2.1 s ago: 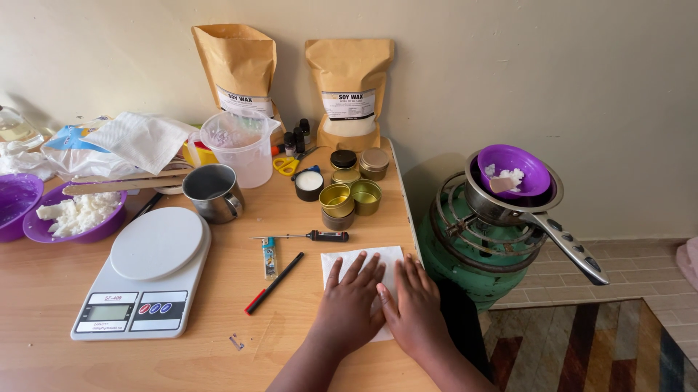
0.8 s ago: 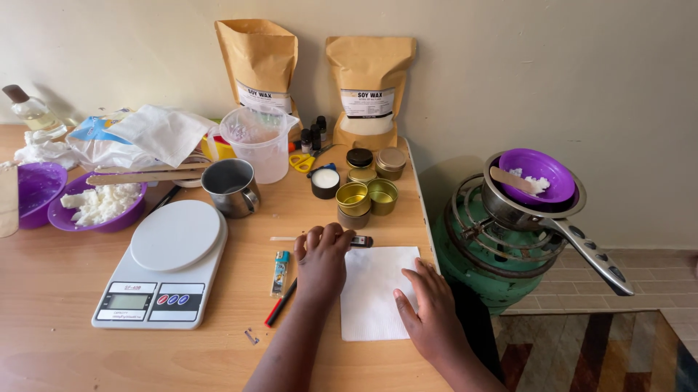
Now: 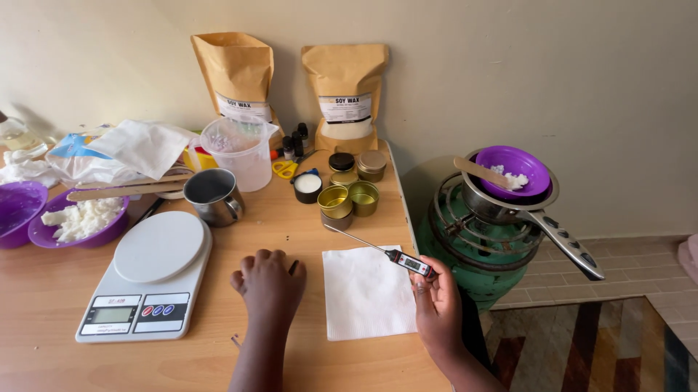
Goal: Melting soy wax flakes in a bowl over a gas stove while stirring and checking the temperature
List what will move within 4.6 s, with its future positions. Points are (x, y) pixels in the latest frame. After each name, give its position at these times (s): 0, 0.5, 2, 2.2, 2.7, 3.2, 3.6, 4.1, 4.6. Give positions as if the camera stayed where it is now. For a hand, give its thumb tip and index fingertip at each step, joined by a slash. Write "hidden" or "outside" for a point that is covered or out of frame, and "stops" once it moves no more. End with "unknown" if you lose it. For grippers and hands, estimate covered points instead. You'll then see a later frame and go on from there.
digital probe thermometer: (397, 257) (415, 262) (390, 290) (389, 288) (385, 287) (380, 284) (377, 281) stops
black probe cover with red clip: (292, 268) hidden (261, 241) (264, 242) (270, 243) (275, 244) (277, 244) (285, 244) (291, 245)
left hand: (298, 265)/(285, 269) (300, 255)/(310, 254) (240, 235)/(240, 228) (245, 235)/(244, 228) (248, 234)/(248, 227) (254, 233)/(254, 227) (255, 233)/(255, 227) (265, 233)/(265, 229) (273, 234)/(271, 231)
right hand: (420, 279)/(422, 261) (438, 285)/(441, 266) (422, 315)/(425, 292) (420, 313)/(423, 291) (416, 313)/(418, 289) (411, 308)/(412, 285) (407, 306)/(408, 283) stops

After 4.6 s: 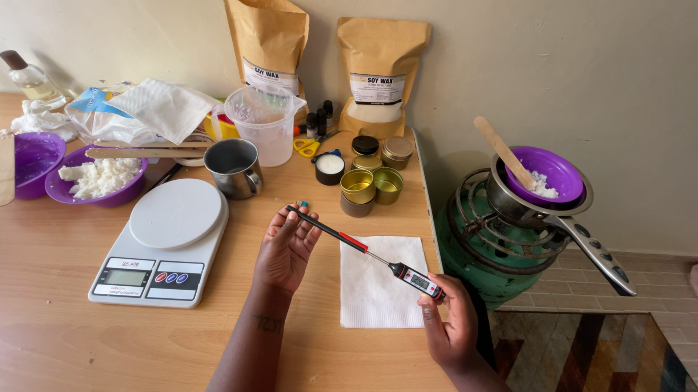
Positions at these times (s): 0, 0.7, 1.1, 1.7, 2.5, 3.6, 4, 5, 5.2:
digital probe thermometer: (404, 272) (402, 272) (397, 271) (398, 272) (398, 273) (396, 274) (396, 274) (392, 273) (382, 275)
black probe cover with red clip: (327, 229) (345, 237) (347, 239) (344, 237) (344, 238) (342, 243) (341, 242) (339, 241) (333, 243)
left hand: (296, 214)/(294, 210) (313, 221)/(312, 217) (310, 216)/(322, 209) (322, 225)/(324, 213) (322, 228)/(323, 210) (346, 243)/(344, 228) (343, 245)/(342, 226) (351, 256)/(354, 234) (383, 299)/(389, 288)
right hand: (427, 301)/(431, 277) (423, 300)/(427, 275) (418, 300)/(423, 277) (418, 299)/(424, 276) (418, 301)/(421, 278) (416, 294)/(417, 284) (416, 297)/(421, 278) (413, 297)/(417, 278) (399, 300)/(404, 281)

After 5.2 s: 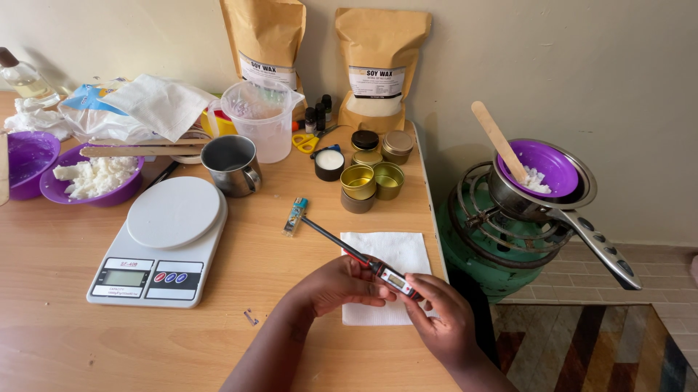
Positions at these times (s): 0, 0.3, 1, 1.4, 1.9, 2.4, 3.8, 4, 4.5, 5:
digital probe thermometer: (385, 272) (368, 259) (288, 243) (278, 242) (301, 240) hidden hidden hidden hidden hidden
black probe cover with red clip: (335, 240) (325, 208) (287, 201) (278, 207) stops
wooden stirring stick: (499, 142) (499, 142) (499, 142) (499, 142) (499, 142) (499, 142) (571, 144) (567, 149) (565, 148) (588, 136)
left hand: (386, 296)/(392, 286) (365, 263)/(366, 253) (295, 241)/(291, 253) (285, 231)/(260, 242) (446, 190)/(438, 187) (461, 135)/(454, 134) (512, 154)/(484, 137) (504, 156)/(483, 137) stops
right hand: (403, 298)/(407, 278) (391, 305)/(392, 283) (401, 302)/(389, 286) (406, 304)/(393, 289) (468, 284)/(448, 274) (590, 262)/(578, 232) (581, 133)/(593, 130) (582, 134)/(589, 130) (575, 135)/(582, 132) (598, 128)/(609, 126)

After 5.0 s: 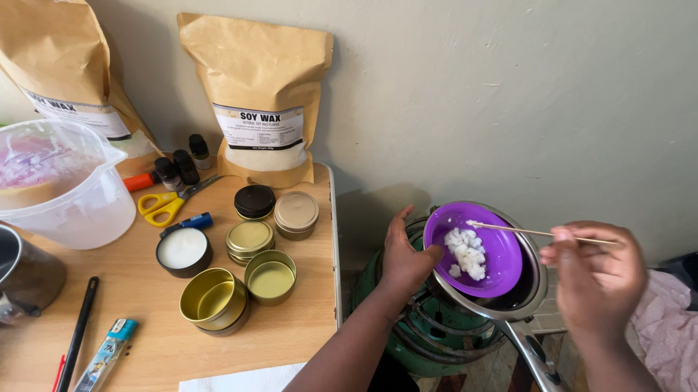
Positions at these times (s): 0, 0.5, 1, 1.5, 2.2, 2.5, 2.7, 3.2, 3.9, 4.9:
wooden stirring stick: (543, 233) (541, 256) (526, 253) (540, 253) (544, 256) (549, 246) (548, 245) (543, 259) (559, 255) (525, 247)
right hand: (558, 234)/(574, 235) (559, 246)/(568, 251) (545, 245)/(552, 247) (566, 237)/(573, 244) (560, 241)/(570, 249) (560, 240)/(573, 247) (569, 239)/(582, 246) (563, 253)/(574, 255) (579, 247)/(592, 252) (539, 241)/(549, 242)

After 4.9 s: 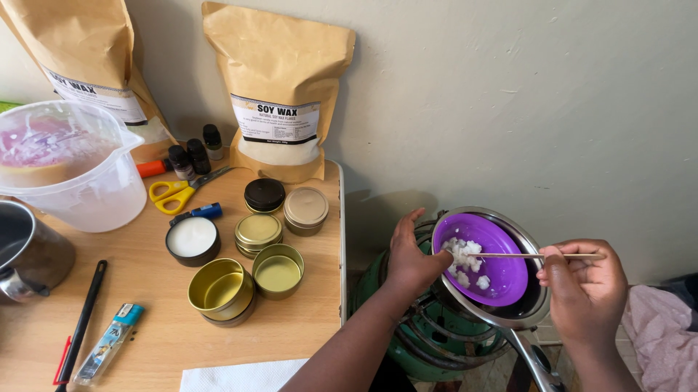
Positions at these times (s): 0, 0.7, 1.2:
right hand: (552, 250)/(562, 252) (538, 246)/(550, 250) (542, 265)/(545, 257)

